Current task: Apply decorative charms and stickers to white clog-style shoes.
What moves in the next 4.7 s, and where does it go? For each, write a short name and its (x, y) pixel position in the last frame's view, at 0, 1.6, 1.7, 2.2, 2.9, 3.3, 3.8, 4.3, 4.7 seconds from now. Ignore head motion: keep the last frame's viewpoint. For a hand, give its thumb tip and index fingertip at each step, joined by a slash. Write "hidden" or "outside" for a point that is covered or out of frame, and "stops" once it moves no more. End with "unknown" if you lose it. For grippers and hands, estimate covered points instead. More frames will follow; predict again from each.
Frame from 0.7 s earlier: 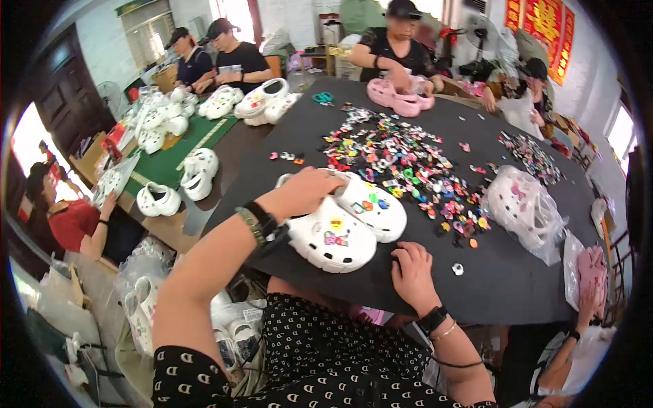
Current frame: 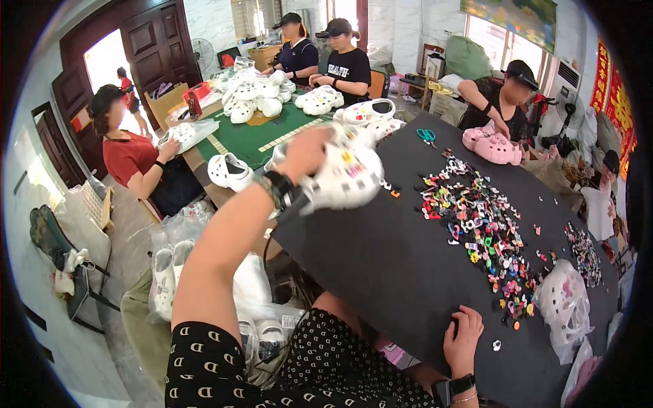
pair of white clogs with cartoon and smiley charms: (337, 173) (263, 136) stops
pair of white clogs with pink heart charm: hidden (178, 220) (186, 215) (412, 274) (420, 289) (409, 282) (421, 293) (464, 290) (458, 299)
clear plastic bag: hidden (187, 191) (196, 186) (444, 281) (443, 296) (431, 288) (438, 302) (266, 182) (211, 201)
left hand: (322, 144)/(331, 134) (146, 217)/(149, 215) (148, 208)/(151, 206) (376, 242)/(396, 241) (399, 264)/(420, 255) (382, 246)/(383, 220) (361, 233)/(359, 237) (171, 178)/(174, 173) (131, 204)/(125, 188)
right hand: (452, 328)/(456, 318) (449, 323)/(453, 313) (448, 322)/(451, 313) (506, 323)/(509, 317) (459, 310)/(463, 284) (432, 294)/(441, 285) (453, 323)/(461, 313) (477, 316)/(489, 318) (462, 311)/(478, 296)

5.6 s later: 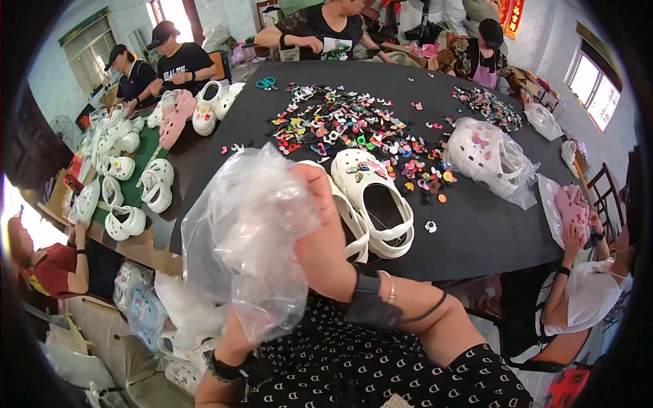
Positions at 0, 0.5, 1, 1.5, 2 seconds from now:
clear plastic bag: (250, 237) (227, 241) (255, 260) (385, 179) (377, 160)
left hand: (267, 309)/(251, 274) (214, 266)/(223, 248) (258, 279)/(257, 251) (324, 244)/(316, 211) (351, 252)/(351, 222)
right hand: (272, 207)/(278, 179) (258, 308)/(235, 281) (315, 284)/(265, 235) (429, 200)/(428, 171) (433, 172)/(418, 139)

